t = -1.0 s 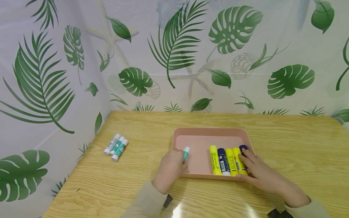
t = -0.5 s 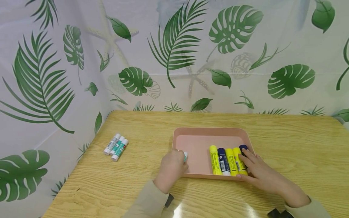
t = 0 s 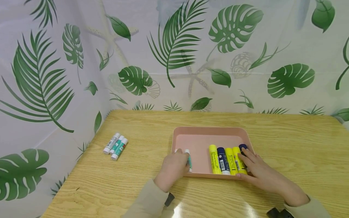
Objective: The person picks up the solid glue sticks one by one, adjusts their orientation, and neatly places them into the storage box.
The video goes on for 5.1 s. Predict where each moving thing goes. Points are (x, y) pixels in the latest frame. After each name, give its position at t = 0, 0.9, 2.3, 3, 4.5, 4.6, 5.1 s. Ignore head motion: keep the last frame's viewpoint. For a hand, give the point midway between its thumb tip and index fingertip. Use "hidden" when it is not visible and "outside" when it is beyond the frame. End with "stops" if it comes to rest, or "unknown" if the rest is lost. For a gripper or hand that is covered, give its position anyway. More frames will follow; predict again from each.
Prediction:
left hand: (191, 159) (190, 161) (188, 146) (162, 136) (132, 143) (132, 144) (135, 145)

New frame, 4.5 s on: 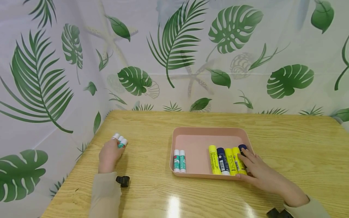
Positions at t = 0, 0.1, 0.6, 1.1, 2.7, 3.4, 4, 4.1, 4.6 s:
thick teal and white glue stick: (119, 149) (121, 149) (126, 150) (128, 151) (135, 145) (148, 140) (163, 142) (165, 141) (175, 137)
left hand: (131, 144) (131, 145) (135, 146) (138, 146) (145, 142) (155, 138) (167, 140) (168, 139) (180, 137)

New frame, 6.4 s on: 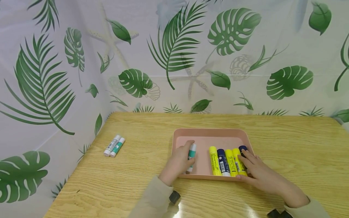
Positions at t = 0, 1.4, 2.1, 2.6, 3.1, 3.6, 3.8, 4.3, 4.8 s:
left hand: (198, 145) (195, 155) (197, 149) (203, 144) (205, 145) (200, 145) (196, 145) (180, 142) (172, 140)

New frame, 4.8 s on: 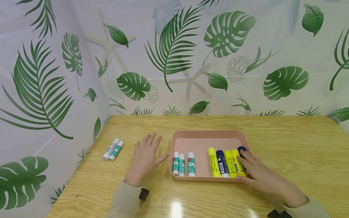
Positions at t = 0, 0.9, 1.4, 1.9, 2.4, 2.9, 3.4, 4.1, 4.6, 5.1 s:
teal and white glue stick: (116, 151) (116, 151) (116, 151) (116, 151) (116, 151) (117, 150) (119, 150) (123, 151) (128, 152) (132, 152)
left hand: (171, 141) (150, 137) (142, 137) (136, 138) (133, 142) (131, 145) (131, 147) (133, 149) (137, 151) (141, 152)

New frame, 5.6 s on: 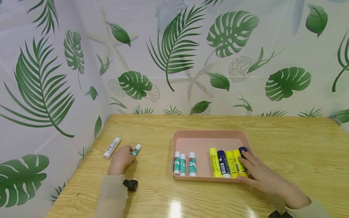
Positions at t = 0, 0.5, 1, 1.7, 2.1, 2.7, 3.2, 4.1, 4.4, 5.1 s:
teal and white glue stick: (134, 152) (135, 153) (135, 152) (136, 149) (141, 148) (157, 148) (175, 145) (197, 154) (198, 158) hidden
left hand: (142, 150) (143, 151) (143, 150) (145, 148) (149, 147) (163, 147) (180, 146) (200, 152) (200, 156) (199, 160)

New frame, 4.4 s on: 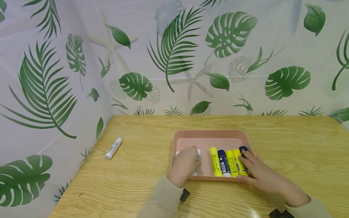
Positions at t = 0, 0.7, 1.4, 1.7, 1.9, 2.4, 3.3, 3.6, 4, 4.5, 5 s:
left hand: (200, 156) (199, 160) (200, 159) (201, 159) (201, 159) (201, 158) (209, 149) (214, 146) (217, 146) (209, 143) (191, 139)

